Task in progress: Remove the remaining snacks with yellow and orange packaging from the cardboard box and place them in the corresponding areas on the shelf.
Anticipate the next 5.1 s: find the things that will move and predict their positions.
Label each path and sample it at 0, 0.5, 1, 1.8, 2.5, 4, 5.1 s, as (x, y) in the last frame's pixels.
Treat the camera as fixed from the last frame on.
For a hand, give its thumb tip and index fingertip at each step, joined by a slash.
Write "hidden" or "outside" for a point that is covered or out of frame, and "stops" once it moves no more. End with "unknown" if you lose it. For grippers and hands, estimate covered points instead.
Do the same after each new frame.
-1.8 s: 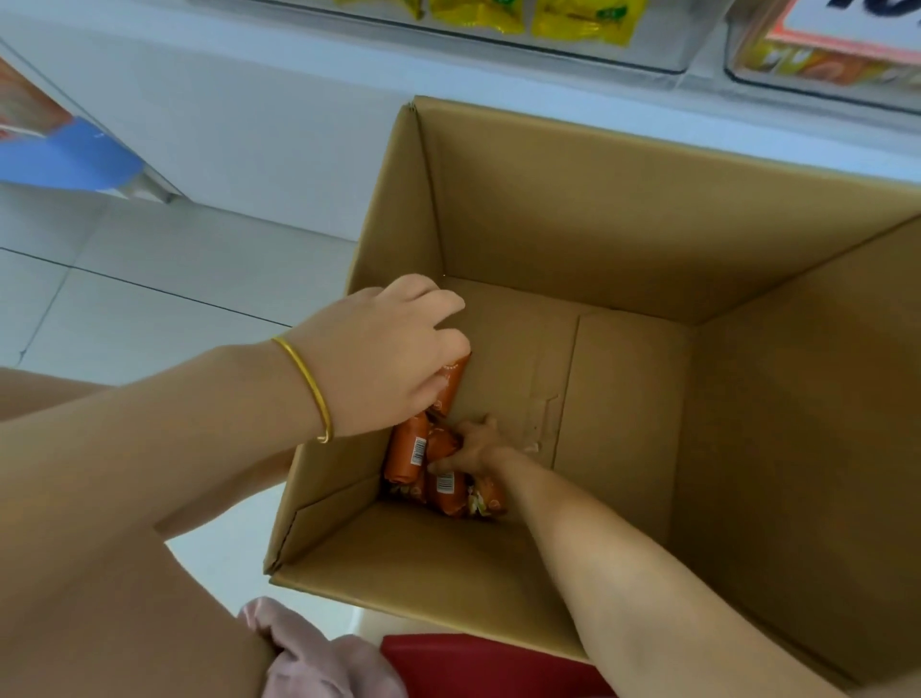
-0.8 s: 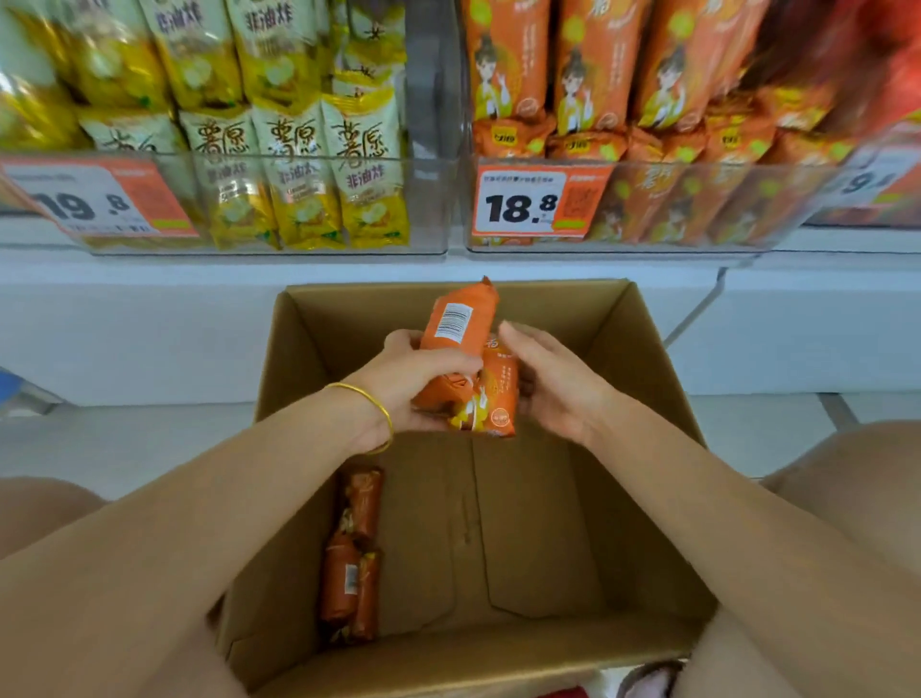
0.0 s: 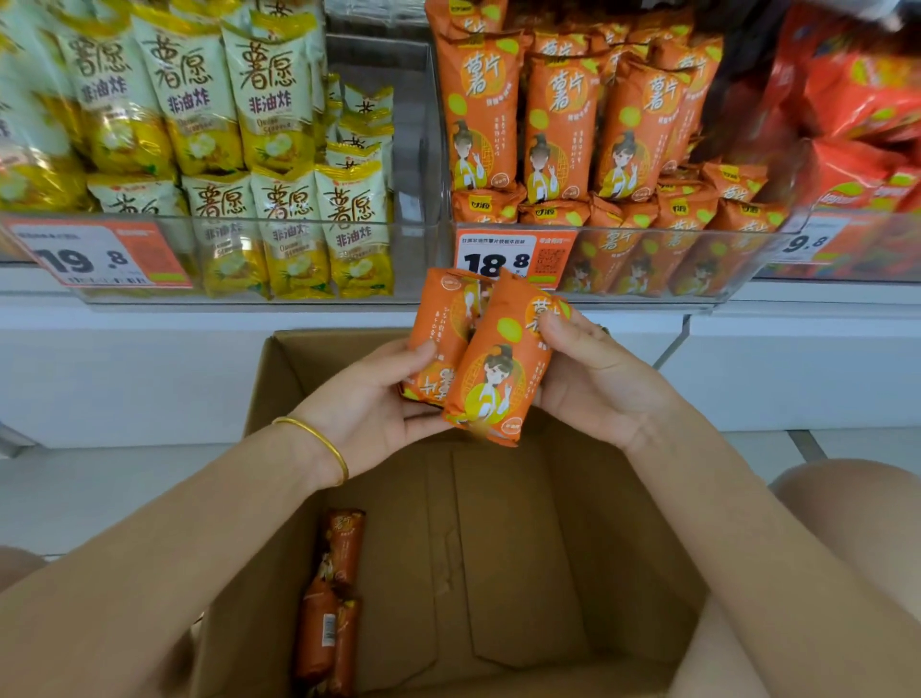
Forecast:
orange chip packet: (442, 334) (433, 398) (558, 325) hidden hidden hidden hidden
orange chip packet: (504, 360) (508, 405) (595, 347) (713, 110) (710, 107) (700, 118) (700, 105)
left hand: (449, 343)/(459, 340) (446, 346)/(419, 325) (555, 234)/(556, 245) (673, 127)/(682, 79) (661, 127)/(685, 71) (673, 119)/(679, 73) (662, 132)/(675, 76)
right hand: (531, 322)/(486, 304) (496, 407)/(484, 352) (645, 315)/(583, 265) (732, 58)/(729, 43) (761, 38)/(788, 21) (688, 144)/(700, 119) (696, 113)/(775, 29)

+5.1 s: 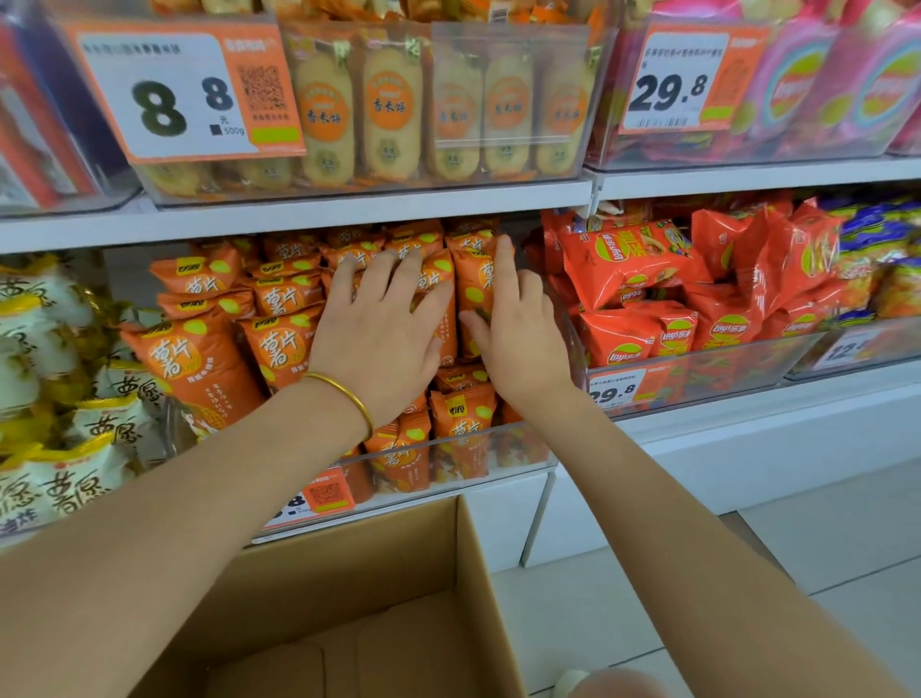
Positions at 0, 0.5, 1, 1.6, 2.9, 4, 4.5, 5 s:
open cardboard box: (331, 626) (331, 626) outside outside (309, 651) stops
orange chip packet: (478, 288) (491, 270) stops
orange chip packet: hidden outside outside outside (227, 692) (434, 328) (425, 332) (448, 335)
orange chip packet: hidden outside outside outside outside (478, 344) (459, 366) (544, 313)
left hand: (425, 338)/(428, 284) (264, 623)/(295, 554) outside outside outside/(229, 669) (385, 415)/(373, 289) (394, 418)/(371, 286) (431, 392)/(417, 281)
right hand: (462, 308)/(508, 232) (364, 513)/(371, 446) outside outside outside/(241, 662) (463, 366)/(449, 307) (433, 381)/(432, 322) (518, 321)/(527, 284)

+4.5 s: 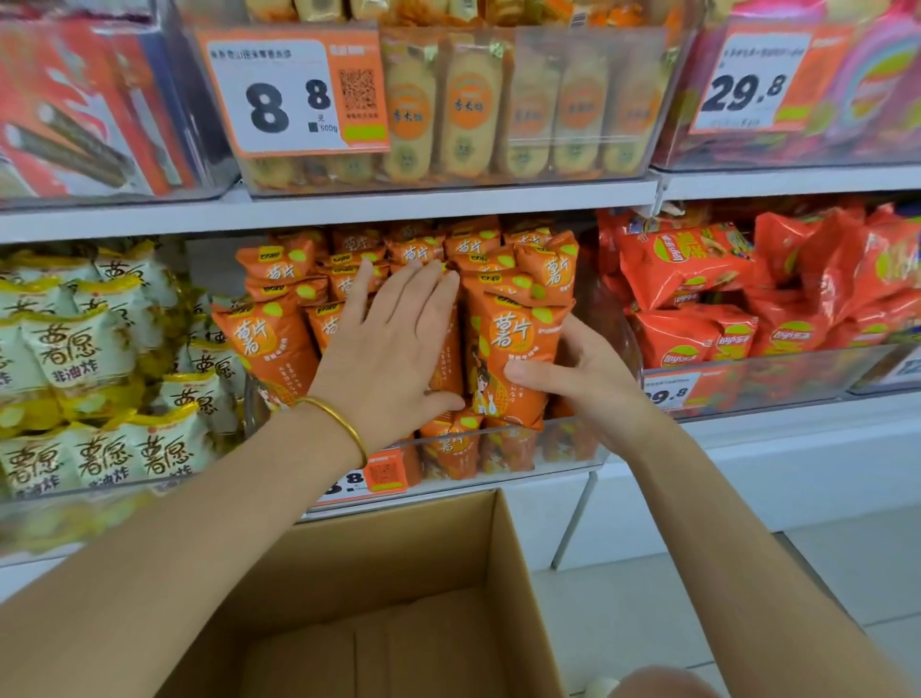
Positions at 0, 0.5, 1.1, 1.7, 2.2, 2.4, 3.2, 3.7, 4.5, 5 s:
open cardboard box: (360, 619) (360, 619) (360, 619) (360, 619) outside outside (376, 611) stops
orange chip packet: (485, 324) (506, 328) (506, 328) (506, 328) (506, 328) (506, 328) (506, 328) hidden hidden hidden
orange chip packet: (518, 357) (606, 310) (558, 330) (572, 321) stops
orange chip packet: outside outside outside outside outside outside (377, 646) (687, 308) (605, 318) (595, 322)
left hand: (452, 404)/(437, 277) (489, 381)/(483, 273) (483, 385)/(479, 287) (405, 561)/(423, 495) outside outside (390, 685)/(391, 605) (598, 361)/(591, 254) (562, 366)/(559, 265) (568, 361)/(541, 267)
right hand: (499, 367)/(497, 313) (581, 315)/(590, 279) (547, 333)/(553, 300) (516, 437)/(514, 392) outside outside (374, 674)/(428, 548) (657, 326)/(699, 246) (593, 326)/(593, 248) (591, 337)/(583, 252)

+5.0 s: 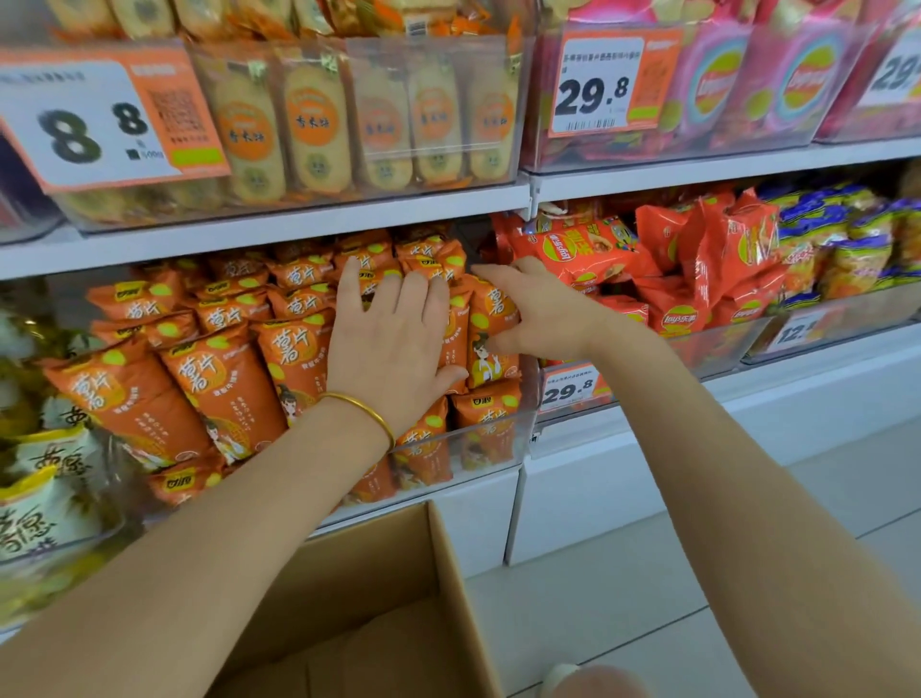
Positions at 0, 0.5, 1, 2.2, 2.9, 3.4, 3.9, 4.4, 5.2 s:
clear bin of orange chip packets: (324, 403) (324, 403) (324, 403) (324, 403) (324, 403) (324, 403) (324, 403) (324, 403) (342, 413)
left hand: (463, 371)/(427, 279) (339, 373)/(291, 294) (277, 379)/(240, 303) (163, 325)/(174, 286) (282, 378)/(258, 313) (332, 358)/(314, 297) (365, 356)/(340, 290) (348, 372)/(328, 291) (261, 482)/(257, 477)
right hand: (487, 344)/(473, 258) (408, 316)/(428, 265) (385, 309)/(408, 246) (190, 340)/(229, 298) (342, 319)/(364, 280) (374, 300)/(402, 270) (376, 302)/(413, 285) (368, 323)/(392, 292) (397, 450)/(405, 448)

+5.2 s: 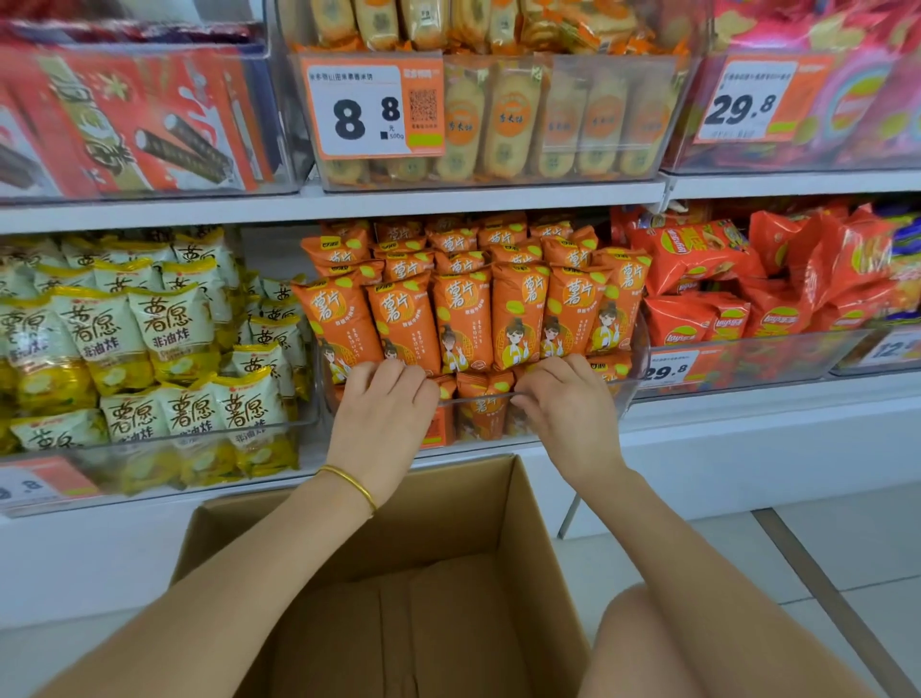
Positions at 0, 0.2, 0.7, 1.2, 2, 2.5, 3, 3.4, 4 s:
clear bin of orange chip packets: (478, 360) (477, 352) (472, 336) (476, 335) stops
clear bin of yellow chip packets: (151, 381) (151, 381) (151, 381) (151, 381) (151, 381) (151, 381) (169, 378) (174, 359) (187, 346)
left hand: (412, 405)/(414, 398) (411, 398)/(414, 391) (405, 372)/(411, 362) (400, 379)/(406, 365) (83, 363)/(69, 302) (59, 351)/(42, 300) (70, 451)/(86, 437) (66, 409)/(84, 413) (93, 407)/(112, 409)
right hand: (521, 396)/(527, 395) (518, 388)/(523, 389) (515, 371)/(519, 363) (504, 369)/(508, 355) (159, 284)/(206, 289) (167, 246)/(219, 251) (170, 449)/(175, 443) (174, 422)/(183, 421) (193, 407)/(199, 408)

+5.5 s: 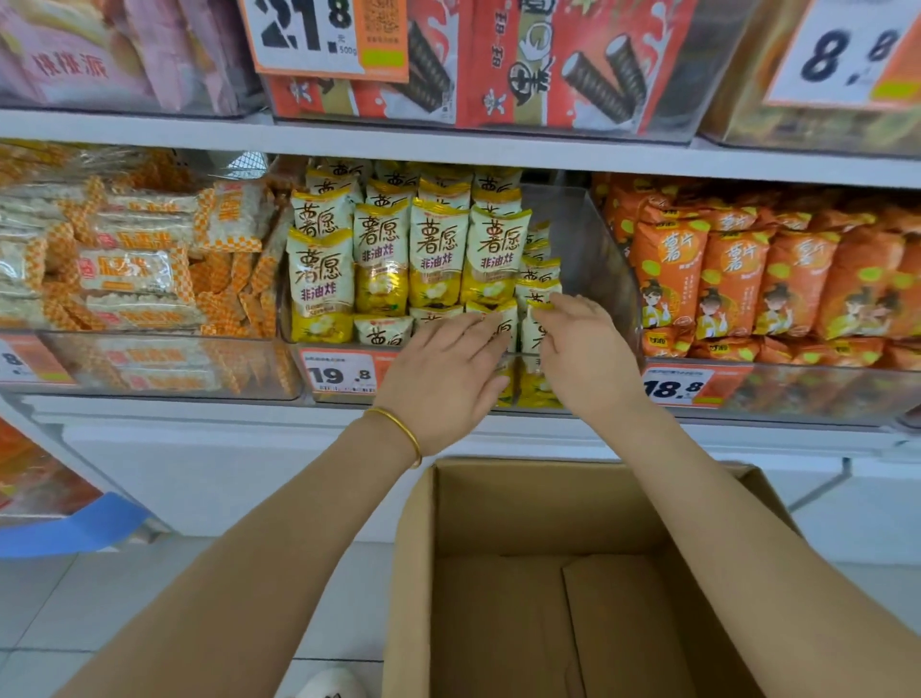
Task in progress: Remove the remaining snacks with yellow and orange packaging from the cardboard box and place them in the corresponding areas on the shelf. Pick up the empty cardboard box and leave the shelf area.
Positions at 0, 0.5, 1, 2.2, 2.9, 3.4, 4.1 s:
open cardboard box: (576, 590) (576, 590) (576, 590) (648, 692) outside hidden hidden
clear bin of yellow chip packets: (453, 302) (446, 304) (437, 332) (437, 332) (437, 332) (437, 332) hidden
left hand: (500, 372)/(493, 341) (504, 375)/(490, 344) (550, 469)/(541, 415) (433, 657)/(447, 607) (649, 636)/(654, 592) outside unknown
right hand: (549, 334)/(535, 309) (548, 331)/(534, 304) (620, 438)/(602, 397) (822, 665)/(804, 633) outside unknown

